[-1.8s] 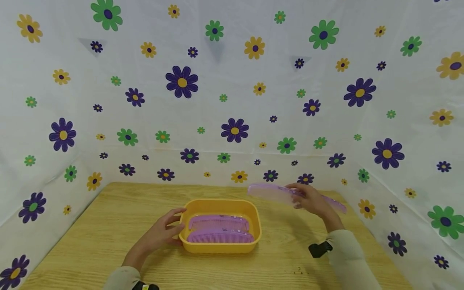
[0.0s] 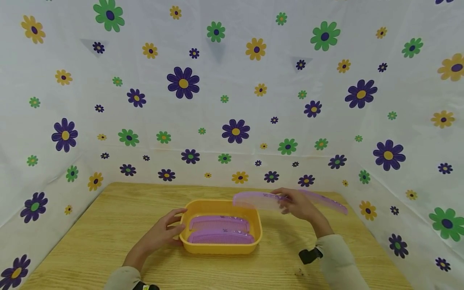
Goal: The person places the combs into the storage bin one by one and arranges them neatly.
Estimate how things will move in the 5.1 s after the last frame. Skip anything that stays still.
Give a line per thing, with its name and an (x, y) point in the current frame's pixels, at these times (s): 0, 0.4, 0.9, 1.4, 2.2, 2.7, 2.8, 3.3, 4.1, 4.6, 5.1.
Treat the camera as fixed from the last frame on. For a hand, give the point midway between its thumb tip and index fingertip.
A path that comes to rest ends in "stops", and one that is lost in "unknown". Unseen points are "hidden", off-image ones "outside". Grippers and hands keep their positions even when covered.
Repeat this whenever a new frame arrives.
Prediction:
translucent purple comb: (260, 201) (257, 202) (253, 202) (247, 206) (237, 210) (230, 212) (229, 211) (224, 211) (218, 213) stops
right hand: (275, 196) (271, 197) (267, 197) (263, 200) (252, 206) (246, 206) (245, 206) (239, 205) (234, 205) (233, 206) (232, 208)

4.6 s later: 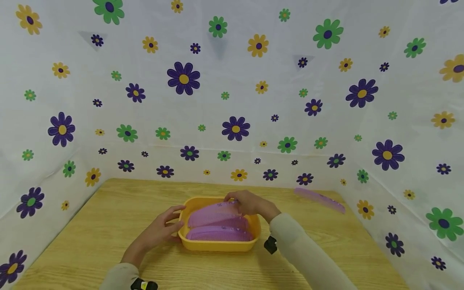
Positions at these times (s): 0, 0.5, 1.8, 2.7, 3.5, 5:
right hand: (232, 203) (231, 205) (234, 213) (243, 200) (269, 195) (304, 198)

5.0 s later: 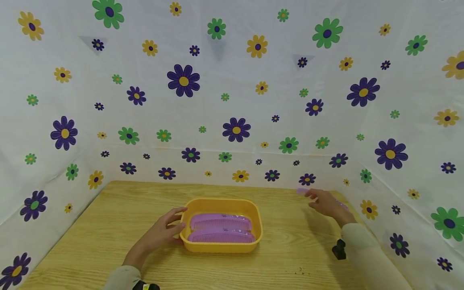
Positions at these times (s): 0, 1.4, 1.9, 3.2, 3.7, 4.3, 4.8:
translucent purple comb: (323, 199) (322, 198) (322, 198) (317, 201) (315, 203) (307, 201) (299, 200)
right hand: (306, 199) (325, 201) (329, 201) (329, 207) (326, 206) (319, 202) (311, 200)

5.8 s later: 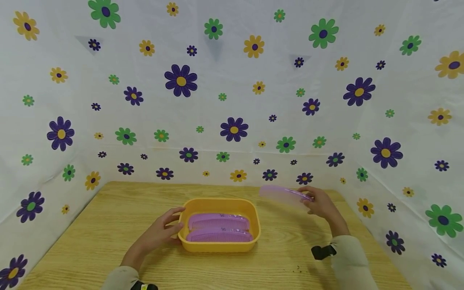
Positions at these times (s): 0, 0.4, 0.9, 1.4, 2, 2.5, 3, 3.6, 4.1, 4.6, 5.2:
translucent purple comb: (287, 196) (283, 197) (276, 197) (271, 193) (269, 190) (265, 192) (259, 197) (251, 200) (244, 205) (238, 207) (233, 209)
right hand: (299, 195) (296, 196) (290, 196) (285, 193) (284, 191) (280, 192) (274, 195) (265, 198) (258, 201) (253, 202) (249, 204)

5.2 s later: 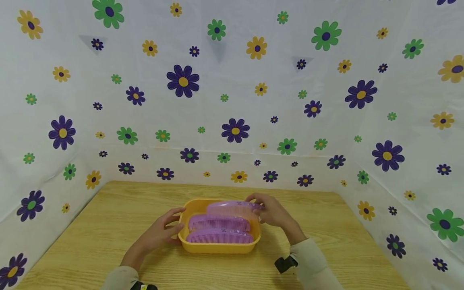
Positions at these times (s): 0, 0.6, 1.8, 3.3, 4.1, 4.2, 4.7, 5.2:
translucent purple comb: (234, 210) (230, 213) (229, 212) (219, 216) (217, 217) (216, 218) stops
right hand: (250, 205) (246, 206) (245, 207) (237, 209) (234, 211) stops

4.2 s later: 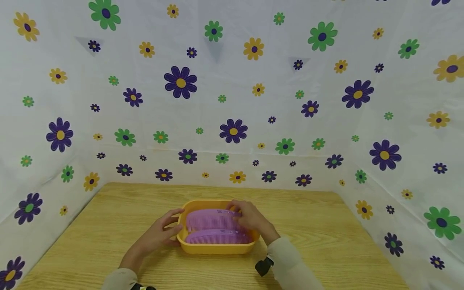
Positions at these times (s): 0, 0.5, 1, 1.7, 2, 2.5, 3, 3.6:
right hand: (232, 213) (230, 214) (231, 215) (235, 217) (235, 216) (236, 212) (245, 204) (257, 204)

